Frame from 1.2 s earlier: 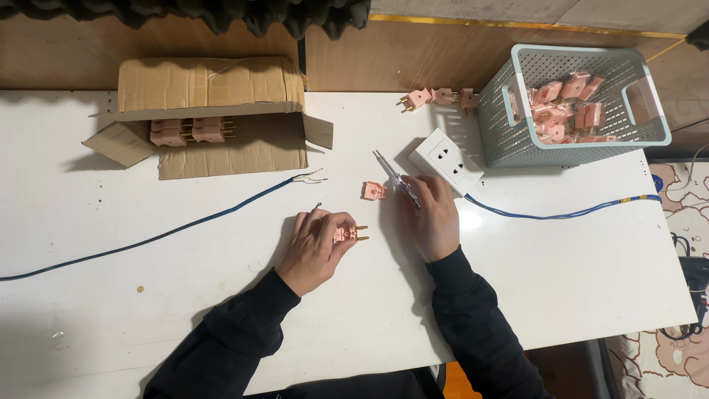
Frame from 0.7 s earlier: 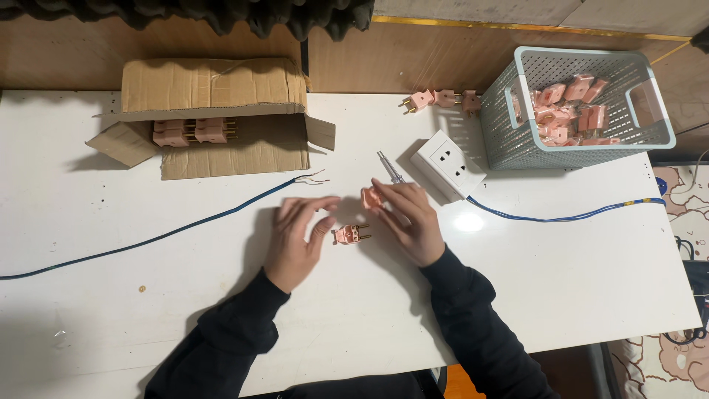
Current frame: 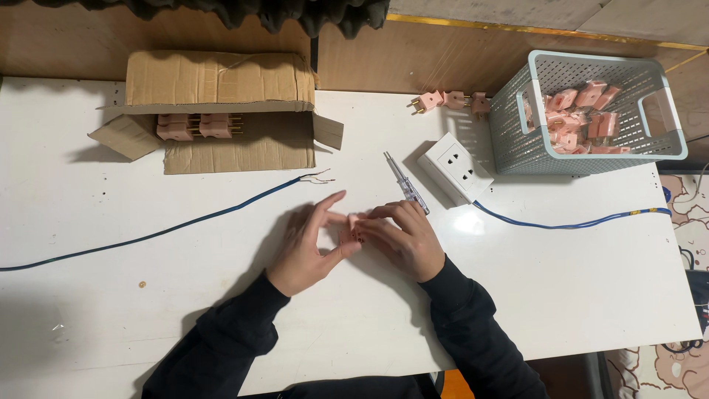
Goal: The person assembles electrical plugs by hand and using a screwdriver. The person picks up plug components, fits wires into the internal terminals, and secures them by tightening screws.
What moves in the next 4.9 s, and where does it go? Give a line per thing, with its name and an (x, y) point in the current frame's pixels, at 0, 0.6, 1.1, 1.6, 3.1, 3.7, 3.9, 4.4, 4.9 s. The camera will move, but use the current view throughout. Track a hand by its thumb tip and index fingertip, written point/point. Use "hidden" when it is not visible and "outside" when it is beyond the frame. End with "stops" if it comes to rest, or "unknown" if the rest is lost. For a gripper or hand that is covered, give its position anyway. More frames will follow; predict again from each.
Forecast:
pink plug body with brass pins: (350, 236) (350, 236) (351, 235) (351, 235) (298, 189) (319, 206) (326, 214) (335, 212) (337, 216)
pink plug cover: (354, 224) (359, 182) (352, 232) (351, 232) (296, 189) (317, 206) (324, 214) (334, 212) (336, 215)
left hand: (358, 246)/(343, 191) (343, 250)/(344, 203) (342, 244)/(342, 201) (341, 243)/(347, 210) (304, 201)/(294, 173) (327, 218)/(320, 186) (335, 225)/(333, 194) (330, 225)/(337, 199) (336, 226)/(340, 202)
right hand: (365, 236)/(360, 222) (370, 192)/(363, 175) (362, 245)/(358, 231) (357, 249)/(351, 233) (331, 209)/(330, 201) (345, 204)/(344, 203) (336, 214)/(335, 213) (331, 221)/(338, 190) (339, 220)/(341, 194)

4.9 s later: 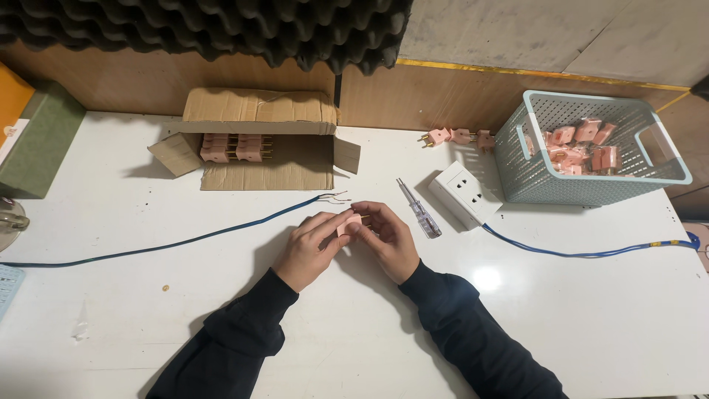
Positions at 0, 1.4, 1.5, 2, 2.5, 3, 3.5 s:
clear-handled screwdriver: (419, 209) (419, 209) (419, 209) (419, 209) (411, 206) (372, 225) (374, 232)
pink plug body with brass pins: (350, 225) (348, 219) (348, 216) (350, 216) (333, 207) stops
pink plug cover: (349, 225) (347, 219) (347, 216) (349, 216) (331, 208) stops
left hand: (349, 237)/(353, 213) (339, 212)/(349, 226) (341, 216)/(350, 227) (346, 227)/(350, 226) (323, 210)/(334, 211) stops
right hand: (352, 227)/(354, 204) (355, 227)/(355, 224) (356, 224)/(356, 222) (358, 219)/(373, 213) (417, 216)/(426, 211) (380, 231)/(379, 224) (377, 235)/(375, 229)

